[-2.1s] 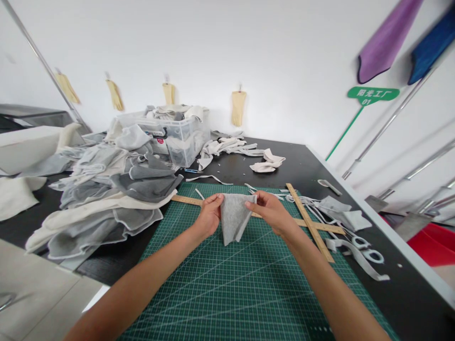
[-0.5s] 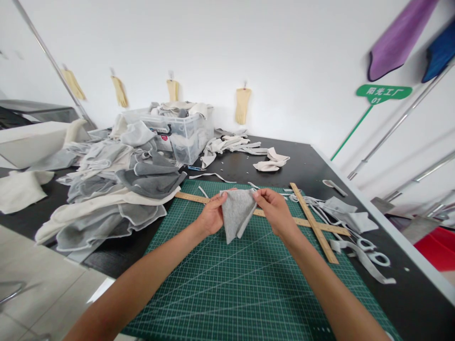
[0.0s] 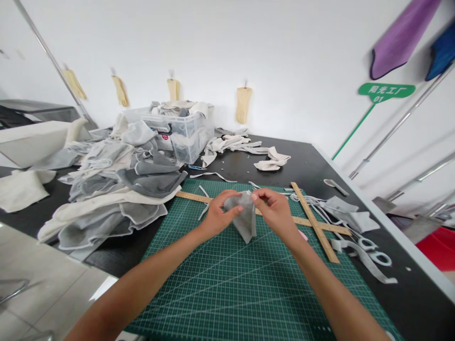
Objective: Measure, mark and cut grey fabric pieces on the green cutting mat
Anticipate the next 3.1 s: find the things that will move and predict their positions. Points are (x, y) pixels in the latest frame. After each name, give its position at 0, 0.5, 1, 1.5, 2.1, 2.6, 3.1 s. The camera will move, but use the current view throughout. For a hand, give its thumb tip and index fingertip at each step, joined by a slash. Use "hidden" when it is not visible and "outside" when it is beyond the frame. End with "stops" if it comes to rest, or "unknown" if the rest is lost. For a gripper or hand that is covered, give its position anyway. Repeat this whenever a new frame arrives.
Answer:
small grey fabric piece: (244, 215) (245, 224) (243, 225) (244, 225) (239, 227) (238, 225) (239, 220)
left hand: (242, 206)/(239, 194) (241, 205)/(241, 202) (239, 202)/(237, 202) (241, 202)/(240, 202) (237, 199)/(235, 202) (235, 197)/(232, 199) (234, 194)/(230, 196)
right hand: (252, 195)/(251, 201) (245, 201)/(242, 206) (244, 204)/(237, 205) (244, 203)/(238, 205) (238, 205)/(242, 213) (244, 203)/(248, 213) (245, 205)/(248, 212)

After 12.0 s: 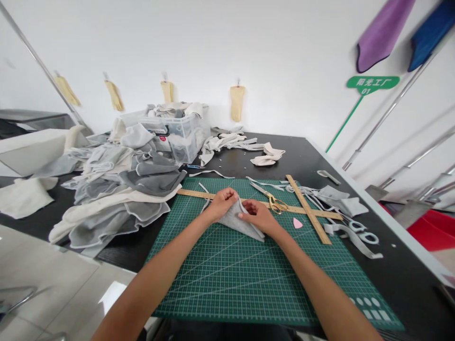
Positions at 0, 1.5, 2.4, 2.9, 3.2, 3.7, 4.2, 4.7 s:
small grey fabric piece: (238, 221) (246, 223) (245, 212) (240, 214) (243, 211) (242, 211) (245, 224) (246, 218)
left hand: (239, 195)/(237, 198) (243, 203)/(242, 204) (242, 196)/(239, 199) (246, 206)/(244, 199) (244, 199)/(242, 201) (243, 196)/(239, 198) (251, 210)/(247, 207) (248, 205)/(244, 205)
right hand: (239, 214)/(241, 207) (243, 209)/(248, 213) (250, 195)/(253, 198) (244, 200)/(241, 202) (247, 196)/(244, 197) (249, 198)/(253, 200) (245, 198)/(245, 201) (250, 200)/(250, 189)

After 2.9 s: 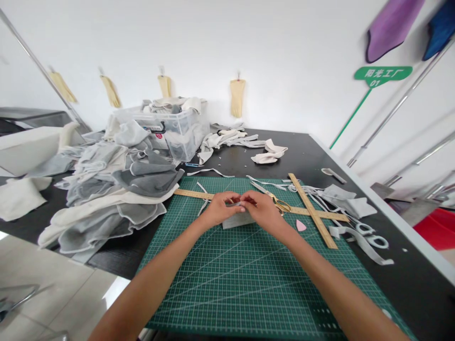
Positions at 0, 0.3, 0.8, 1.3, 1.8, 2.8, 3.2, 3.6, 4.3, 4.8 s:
small grey fabric piece: (239, 217) (242, 214) (241, 214) (244, 229) (245, 222) (245, 221) (244, 223) (242, 225) stops
left hand: (246, 209)/(244, 201) (244, 202)/(241, 203) (243, 199)/(238, 200) (251, 214)/(247, 210) (248, 209)/(244, 208) (249, 204)/(243, 201) (242, 196)/(237, 198) (244, 198)/(240, 191) (240, 195)/(240, 198) (244, 198)/(246, 194)
right hand: (243, 202)/(240, 204) (247, 198)/(244, 199) (249, 200)/(253, 203) (244, 200)/(245, 203) (250, 202)/(250, 191) (245, 196)/(249, 202) (242, 200)/(248, 205) (246, 198)/(244, 199) (246, 197)/(244, 193) (248, 197)/(244, 199)

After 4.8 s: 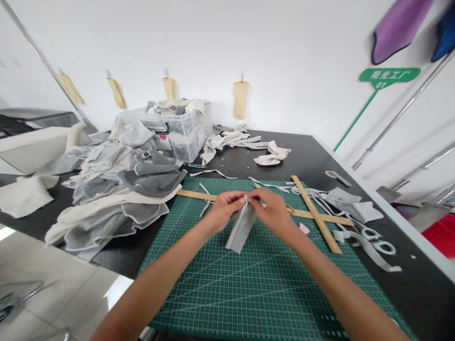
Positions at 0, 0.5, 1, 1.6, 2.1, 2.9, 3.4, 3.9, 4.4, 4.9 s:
small grey fabric piece: (242, 225) (240, 227) (242, 227) (242, 226) (241, 227) (249, 220) (252, 209) (247, 201) stops
left hand: (247, 200)/(249, 195) (246, 198)/(243, 199) (249, 204)/(248, 200) (246, 198)/(245, 199) (246, 198)/(244, 201) (246, 197)/(244, 204) (249, 204)/(242, 205) (235, 192)/(228, 187) stops
right hand: (251, 198)/(247, 200) (250, 204)/(249, 208) (250, 202)/(249, 202) (249, 198)/(246, 200) (249, 199)/(247, 202) (261, 190)/(258, 190) (267, 186)/(265, 186) (273, 185)/(274, 188) (274, 184)/(275, 186) (272, 186)/(271, 183)

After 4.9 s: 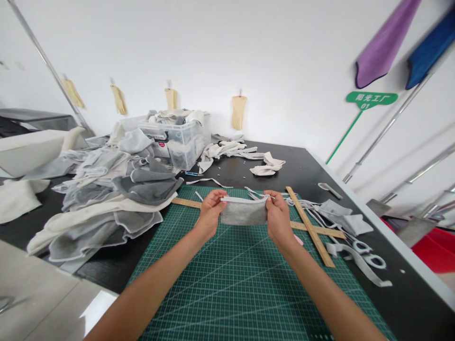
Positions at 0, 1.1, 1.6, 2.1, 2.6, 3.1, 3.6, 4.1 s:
small grey fabric piece: (243, 211) (246, 207) (231, 211) (249, 217) (248, 217) (245, 225) (245, 231) (247, 235)
left hand: (228, 202)/(225, 195) (234, 202)/(237, 203) (227, 195)/(225, 200) (232, 205)/(234, 206) (235, 205)/(233, 206) (243, 213)/(236, 214) (236, 219)/(234, 225) (245, 230)/(232, 230)
right hand: (266, 197)/(265, 194) (240, 218)/(234, 209) (235, 215)/(238, 217) (254, 201)/(258, 198) (248, 207)/(252, 203) (242, 207)/(247, 212) (236, 219)/(245, 226) (242, 211)/(248, 216)

